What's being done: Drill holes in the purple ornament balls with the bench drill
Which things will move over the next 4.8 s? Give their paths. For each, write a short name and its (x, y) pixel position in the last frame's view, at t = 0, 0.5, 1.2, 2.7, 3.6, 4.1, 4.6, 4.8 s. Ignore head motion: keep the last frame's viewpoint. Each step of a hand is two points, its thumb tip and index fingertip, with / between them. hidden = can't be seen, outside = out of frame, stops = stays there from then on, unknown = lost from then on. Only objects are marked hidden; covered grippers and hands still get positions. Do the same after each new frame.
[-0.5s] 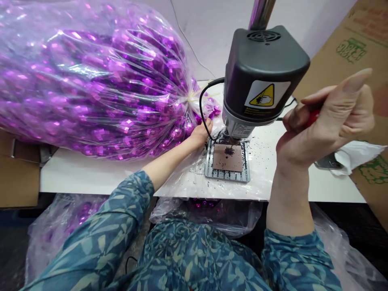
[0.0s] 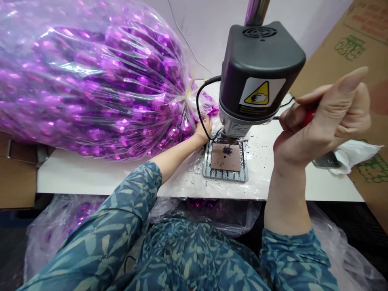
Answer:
red-handled drill feed lever: (309, 116) (309, 118) (307, 120) (295, 143) (306, 125) (307, 117) (307, 119) (306, 121)
purple ornament ball: hidden (204, 122) (218, 151) (227, 153) (226, 154) (203, 216) hidden hidden
right hand: (365, 73)/(298, 106) (366, 76)/(298, 106) (348, 76)/(302, 108) (336, 127)/(291, 137) (350, 97)/(293, 114) (352, 77)/(296, 104) (357, 79)/(296, 106) (357, 82)/(295, 107)

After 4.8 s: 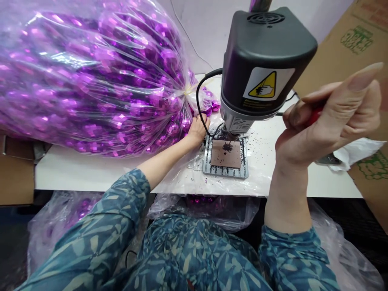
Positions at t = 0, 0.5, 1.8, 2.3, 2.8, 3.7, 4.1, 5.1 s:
red-handled drill feed lever: (315, 115) (316, 115) (313, 121) (298, 144) (285, 154) (318, 108) (317, 111) (316, 114)
purple ornament ball: hidden (208, 145) (227, 150) (227, 151) (227, 150) (206, 210) hidden hidden
left hand: (204, 125)/(209, 121) (207, 147)/(207, 135) (228, 157)/(224, 144) (230, 157)/(226, 144) (230, 156)/(226, 144) (199, 153)/(206, 150) (206, 120)/(210, 114) (195, 134)/(191, 127)
right hand: (377, 71)/(302, 101) (365, 69)/(308, 104) (367, 82)/(300, 107) (342, 127)/(293, 134) (316, 152)/(282, 143) (374, 59)/(302, 94) (384, 63)/(304, 97) (375, 71)/(304, 101)

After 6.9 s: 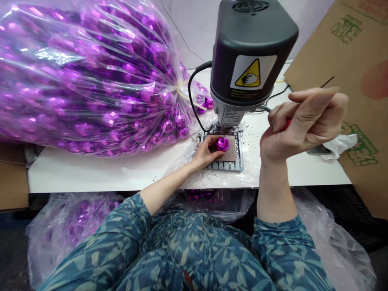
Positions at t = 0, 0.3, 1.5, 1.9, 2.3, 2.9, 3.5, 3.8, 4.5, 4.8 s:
red-handled drill feed lever: (287, 124) (280, 135) (299, 90) (301, 90) (302, 90) (301, 93) (300, 94) (300, 95) (298, 97) (299, 99)
purple ornament ball: (223, 145) (223, 144) (215, 195) hidden hidden hidden hidden hidden hidden hidden
purple ornament ball: hidden hidden hidden hidden hidden hidden (202, 144) (207, 141) (219, 140) (221, 144)
left hand: (227, 153)/(221, 138) (227, 152)/(221, 138) (212, 213)/(221, 205) (194, 130)/(201, 128) unknown
right hand: (328, 94)/(288, 103) (316, 111)/(286, 108) (340, 26)/(295, 60) (341, 33)/(297, 59) (341, 37)/(295, 61) (338, 45)/(297, 67) (339, 46)/(294, 67) (337, 43)/(297, 69) (340, 45)/(295, 71) (343, 47)/(296, 71)

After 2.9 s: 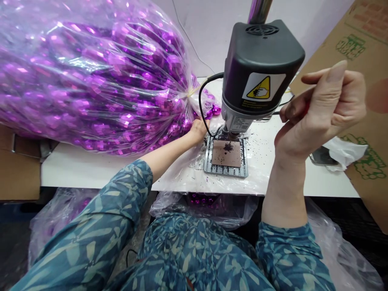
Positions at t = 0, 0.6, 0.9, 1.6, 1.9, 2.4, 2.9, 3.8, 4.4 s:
red-handled drill feed lever: (306, 107) (304, 108) (304, 109) (303, 110) (304, 112) (299, 125) (285, 145) (309, 81) (309, 67)
purple ornament ball: hidden (207, 149) (212, 147) (224, 146) (226, 150) (227, 150) (227, 150) (228, 150) (215, 206)
right hand: (339, 69)/(302, 85) (339, 70)/(300, 84) (338, 67)/(302, 86) (340, 69)/(300, 87) (342, 71)/(301, 88) (339, 93)/(297, 104) (322, 131)/(288, 131) outside/(308, 61) (333, 9)/(303, 51)

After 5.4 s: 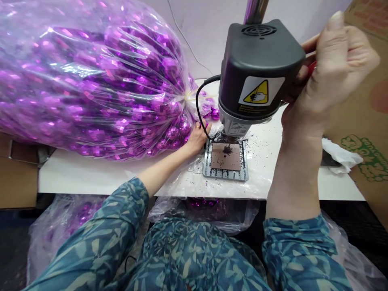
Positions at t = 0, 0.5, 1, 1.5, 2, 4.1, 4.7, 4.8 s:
red-handled drill feed lever: (312, 69) (312, 69) (310, 70) (311, 101) (291, 147) (310, 110) (309, 112) (309, 113)
purple ornament ball: (202, 125) (219, 152) (223, 150) (227, 153) (227, 152) hidden hidden hidden
left hand: (205, 135)/(210, 127) (216, 149)/(217, 144) (224, 151)/(222, 143) (230, 159)/(226, 147) (230, 159)/(225, 147) unknown
right hand: outside/(304, 53) outside/(306, 54) outside/(306, 54) (361, 36)/(308, 90) (330, 127)/(284, 139) (360, 61)/(295, 102) (360, 66)/(298, 104) (358, 67)/(296, 104)

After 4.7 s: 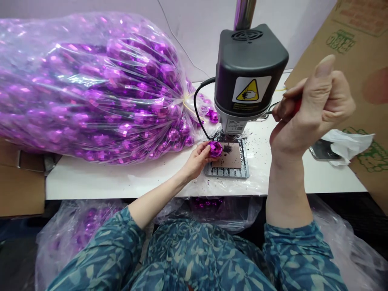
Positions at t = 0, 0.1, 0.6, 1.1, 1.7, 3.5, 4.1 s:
red-handled drill feed lever: (296, 106) (296, 107) (295, 108) (295, 110) (287, 135) (297, 96) (299, 97)
purple ornament ball: (215, 150) (216, 149) (223, 149) (227, 152) (227, 152) hidden hidden
left hand: (210, 146)/(213, 143) (214, 146)/(214, 141) (224, 151)/(220, 142) (231, 158)/(224, 146) (232, 159)/(225, 146) (206, 134)/(213, 127) (211, 134)/(214, 124)
right hand: (333, 62)/(286, 99) (332, 63)/(285, 100) (331, 68)/(285, 102) (329, 68)/(285, 102) (320, 110)/(281, 126) (323, 47)/(291, 68) (327, 51)/(293, 71)

